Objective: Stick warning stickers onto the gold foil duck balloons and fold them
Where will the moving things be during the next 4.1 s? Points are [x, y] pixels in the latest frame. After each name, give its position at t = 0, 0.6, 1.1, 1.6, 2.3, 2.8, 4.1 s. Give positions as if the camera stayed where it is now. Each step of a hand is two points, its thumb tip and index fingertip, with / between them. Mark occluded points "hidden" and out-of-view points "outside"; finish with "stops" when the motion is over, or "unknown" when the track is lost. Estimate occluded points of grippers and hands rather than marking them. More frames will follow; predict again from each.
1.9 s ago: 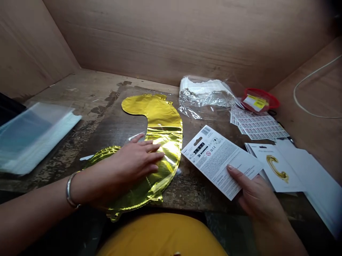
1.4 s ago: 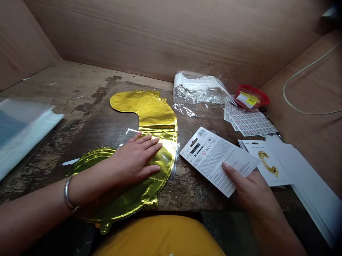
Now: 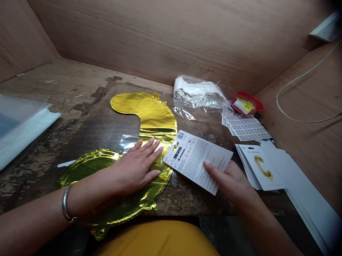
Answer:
white printed packaging card: [198, 161] [184, 170] [185, 161] [163, 166] [156, 165] [152, 166] [159, 160]
clear plastic sleeve: [147, 153] [152, 157] [148, 140] [139, 137] [146, 151] [149, 162] [159, 162]
left hand: [159, 172]/[163, 149] [157, 173]/[169, 157] [136, 143]/[147, 146] [152, 153]/[150, 146] [150, 155]/[151, 151] [147, 159]/[148, 153] [167, 196]/[164, 179]
right hand: [202, 161]/[199, 159] [192, 168]/[186, 161] [196, 165]/[186, 156] [178, 184]/[173, 186] [170, 181]/[171, 190] [164, 184]/[164, 195] [174, 190]/[167, 169]

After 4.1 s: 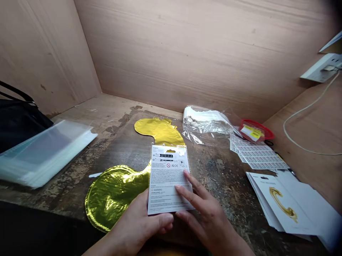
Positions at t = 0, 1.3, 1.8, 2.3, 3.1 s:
white printed packaging card: [170, 179] [169, 173] [158, 168] stops
clear plastic sleeve: [170, 181] [170, 178] [160, 170] stops
left hand: [176, 212]/[174, 198] [159, 209]/[168, 190] [167, 191]/[167, 176] [167, 192]/[168, 174] [171, 181]/[169, 174]
right hand: [183, 212]/[177, 189] [177, 180]/[179, 184] [200, 128]/[202, 125] [197, 119]/[198, 116] [219, 214]/[222, 218]

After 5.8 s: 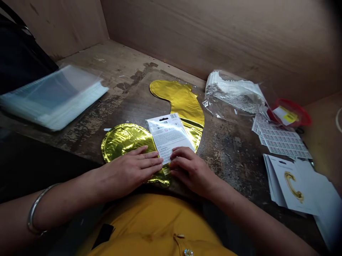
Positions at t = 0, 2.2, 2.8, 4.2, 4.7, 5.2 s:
white printed packaging card: [170, 138] [178, 140] [173, 141] [120, 53] [114, 47] [109, 41]
clear plastic sleeve: [170, 141] [178, 143] [173, 141] [120, 53] [114, 47] [109, 41]
left hand: [150, 174]/[165, 167] [174, 169]/[177, 170] [163, 156]/[159, 160] [118, 59]/[116, 52] unknown
right hand: [172, 170]/[169, 168] [239, 232]/[241, 233] [187, 160]/[190, 163] unknown

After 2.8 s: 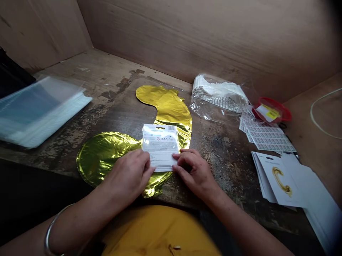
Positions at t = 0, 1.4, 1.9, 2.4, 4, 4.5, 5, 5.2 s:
white printed packaging card: [161, 148] [104, 66] [98, 60] [93, 55] stops
clear plastic sleeve: [161, 148] [104, 66] [98, 60] [93, 55] stops
gold foil balloon: [179, 128] [179, 128] [179, 128] [179, 128] hidden [166, 136] [186, 153] [184, 160]
left hand: [151, 165]/[147, 169] [100, 69]/[98, 62] unknown

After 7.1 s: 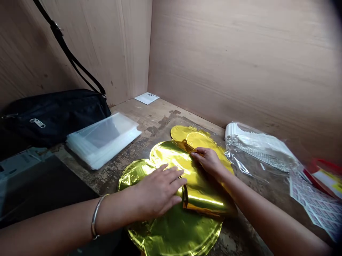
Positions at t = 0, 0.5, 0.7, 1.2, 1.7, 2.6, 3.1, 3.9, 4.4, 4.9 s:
gold foil balloon: [195, 178] [188, 173] [187, 173] [183, 166] [181, 167] [182, 157] [213, 150] [202, 214] [196, 222] [200, 183]
left hand: [180, 200]/[186, 181] [172, 192]/[171, 170] [172, 190]/[168, 167] [159, 158]/[158, 152] unknown
right hand: [191, 153]/[193, 159] [194, 176]/[187, 167] [191, 181]/[185, 169] [188, 178]/[183, 166] [188, 177]/[184, 166] [193, 177]/[189, 162] [239, 119]/[233, 125] outside/[207, 254] [227, 242]/[213, 230] [215, 199]/[217, 212]

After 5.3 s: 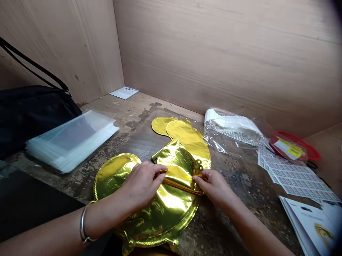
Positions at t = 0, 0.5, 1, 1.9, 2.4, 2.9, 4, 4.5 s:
gold foil balloon: [177, 167] [179, 165] [178, 161] [181, 164] [184, 170] [181, 198] [182, 176] [173, 174]
left hand: [164, 174]/[167, 171] [176, 178]/[182, 163] [172, 176]/[173, 155] [169, 174]/[175, 160] [185, 195]/[188, 187] [165, 203]/[168, 207] [167, 179]/[173, 176] [152, 173]/[159, 165]
right hand: [193, 178]/[200, 185] [193, 177]/[197, 186] [172, 185]/[176, 162] [192, 187]/[188, 160] [194, 201]/[185, 187] [196, 236]/[189, 203] [191, 187]/[193, 189] [180, 185]/[175, 171]

